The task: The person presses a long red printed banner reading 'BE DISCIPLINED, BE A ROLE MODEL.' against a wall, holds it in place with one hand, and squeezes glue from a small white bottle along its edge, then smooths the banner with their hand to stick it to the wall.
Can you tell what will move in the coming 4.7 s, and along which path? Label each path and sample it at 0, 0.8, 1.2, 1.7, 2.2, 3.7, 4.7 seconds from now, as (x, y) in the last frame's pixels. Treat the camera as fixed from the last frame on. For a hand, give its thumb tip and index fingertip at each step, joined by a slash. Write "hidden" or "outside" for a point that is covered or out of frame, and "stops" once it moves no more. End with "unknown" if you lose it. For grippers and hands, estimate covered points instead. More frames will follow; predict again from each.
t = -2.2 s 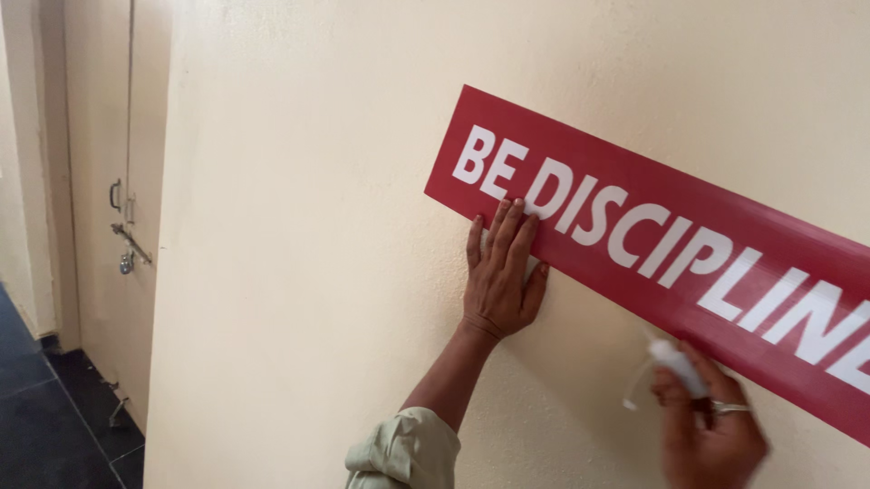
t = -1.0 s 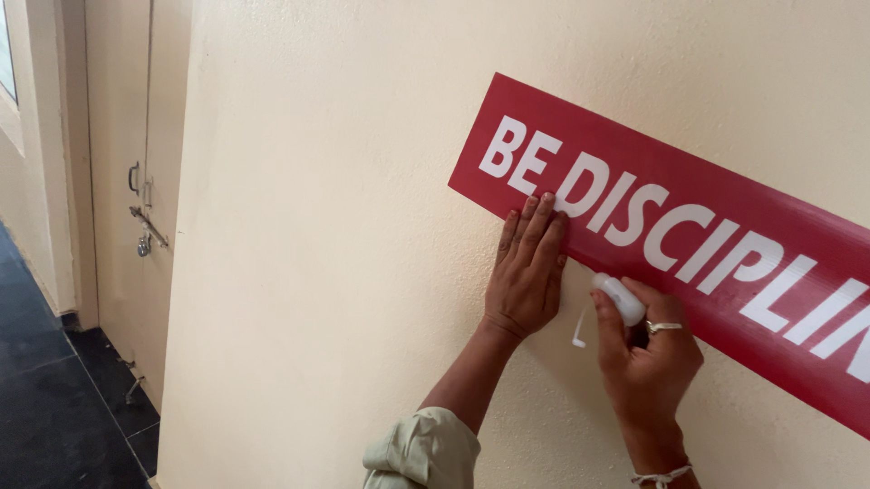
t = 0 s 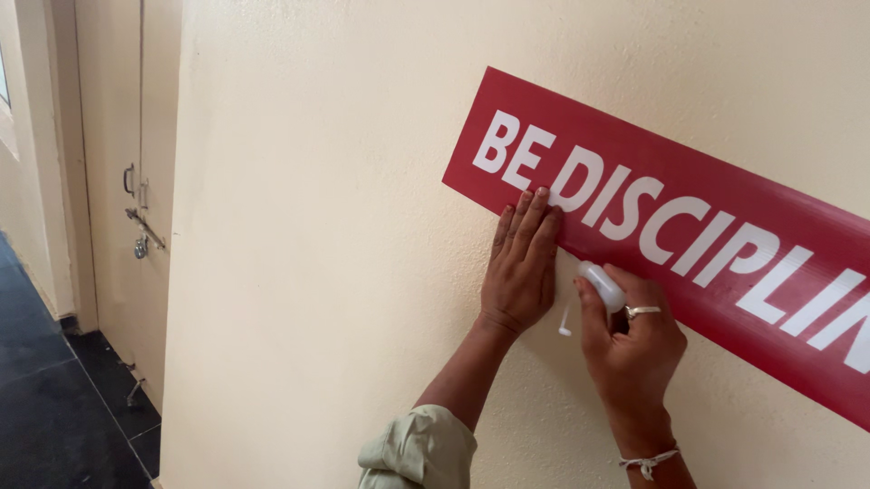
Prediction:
small white glue bottle: (602, 287) (632, 307) (682, 335) outside outside outside outside
left hand: (548, 244)/(553, 204) (546, 243)/(549, 204) (549, 244)/(552, 204) (567, 242)/(559, 195) (590, 234)/(589, 191) (729, 205)/(692, 138) (755, 218)/(678, 163)
right hand: (585, 284)/(609, 271) (612, 298)/(635, 290) (662, 321)/(684, 320) outside outside outside outside

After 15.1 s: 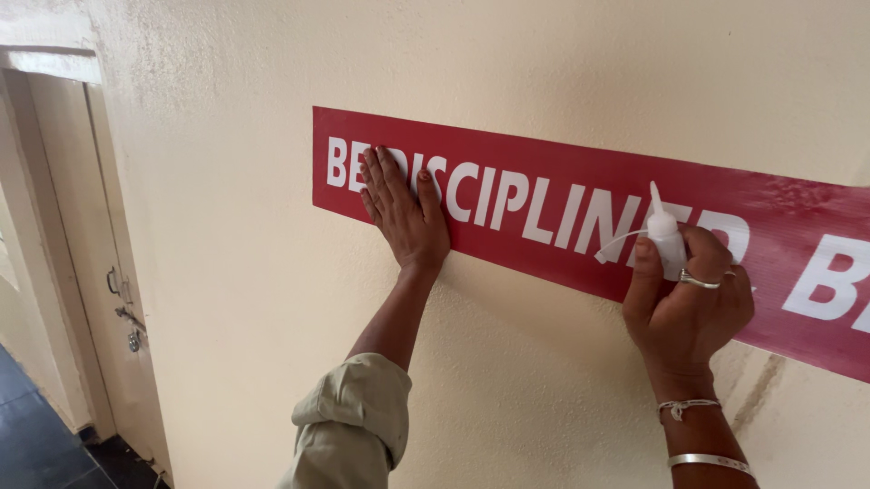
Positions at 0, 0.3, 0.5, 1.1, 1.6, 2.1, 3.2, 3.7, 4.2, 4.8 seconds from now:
small white glue bottle: (665, 242) (666, 241) (665, 241) (668, 242) (671, 242) (666, 241) (640, 230) (649, 229) (744, 216) (812, 218)
right hand: (644, 235)/(677, 238) (646, 241)/(677, 239) (646, 239)/(678, 238) (647, 236)/(679, 238) (648, 238)/(686, 240) (646, 238)/(679, 241) (621, 226)/(651, 222) (637, 228)/(668, 217) (748, 213)/(741, 207) (846, 217)/(813, 209)

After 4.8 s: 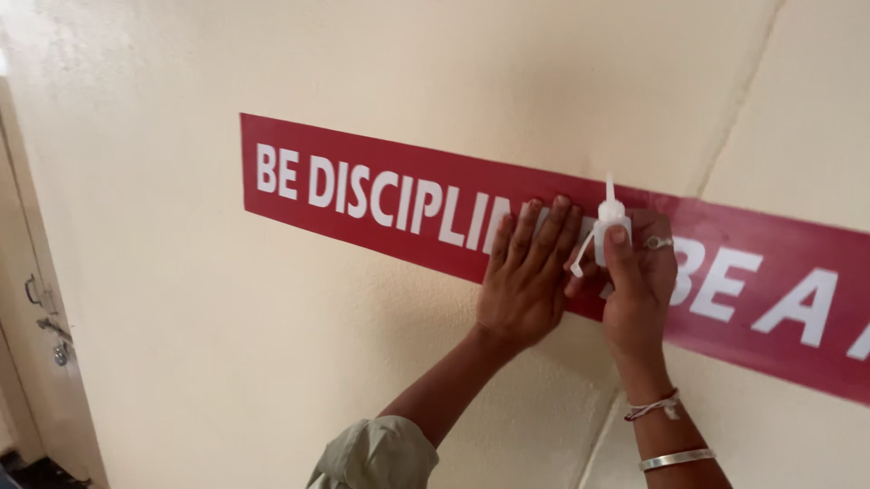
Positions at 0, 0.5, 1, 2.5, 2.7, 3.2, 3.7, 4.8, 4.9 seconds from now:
small white glue bottle: (613, 230) (671, 387) (669, 375) (667, 343) (654, 336) (652, 338) (714, 306) (575, 231) (563, 232)
left hand: (571, 266)/(573, 212) (605, 327)/(621, 269) (602, 319)/(615, 265) (584, 298)/(604, 261) (585, 299)/(605, 260) (586, 299)/(606, 260) (592, 304)/(606, 259) (562, 272)/(576, 230) (564, 270)/(576, 228)
right hand: (629, 230)/(617, 222) (661, 385)/(684, 373) (656, 374)/(681, 366) (644, 332)/(661, 328) (636, 328)/(652, 323) (640, 332)/(657, 325) (709, 315)/(720, 319) (558, 230)/(584, 209) (551, 232)/(578, 212)

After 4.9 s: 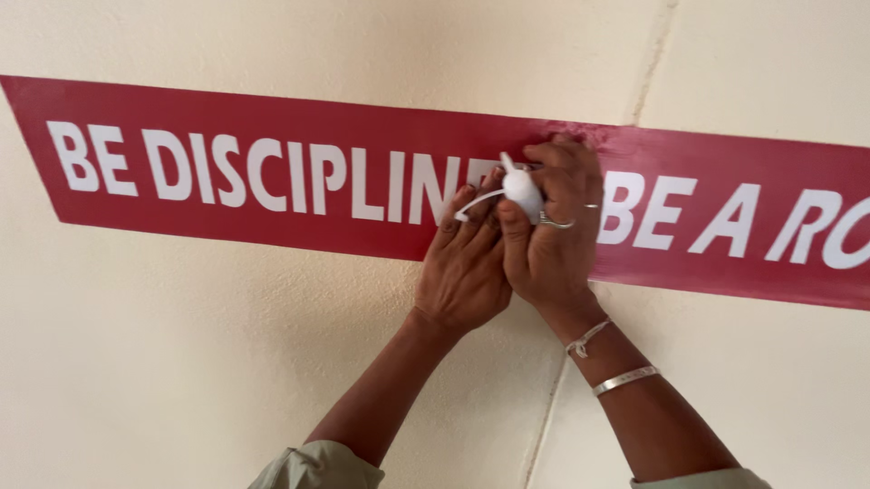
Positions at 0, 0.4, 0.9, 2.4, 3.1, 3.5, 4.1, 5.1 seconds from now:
small white glue bottle: (522, 194) (558, 198) (697, 197) outside hidden hidden outside outside
left hand: (522, 238)/(527, 183) (556, 237)/(550, 177) (594, 170)/(555, 120) (784, 256)/(762, 144) (751, 252)/(728, 147) (738, 240)/(723, 146) (778, 243)/(762, 145) (778, 232)/(768, 144)
right hand: (508, 197)/(535, 165) (542, 201)/(566, 165) (701, 211)/(704, 157) outside outside outside outside outside

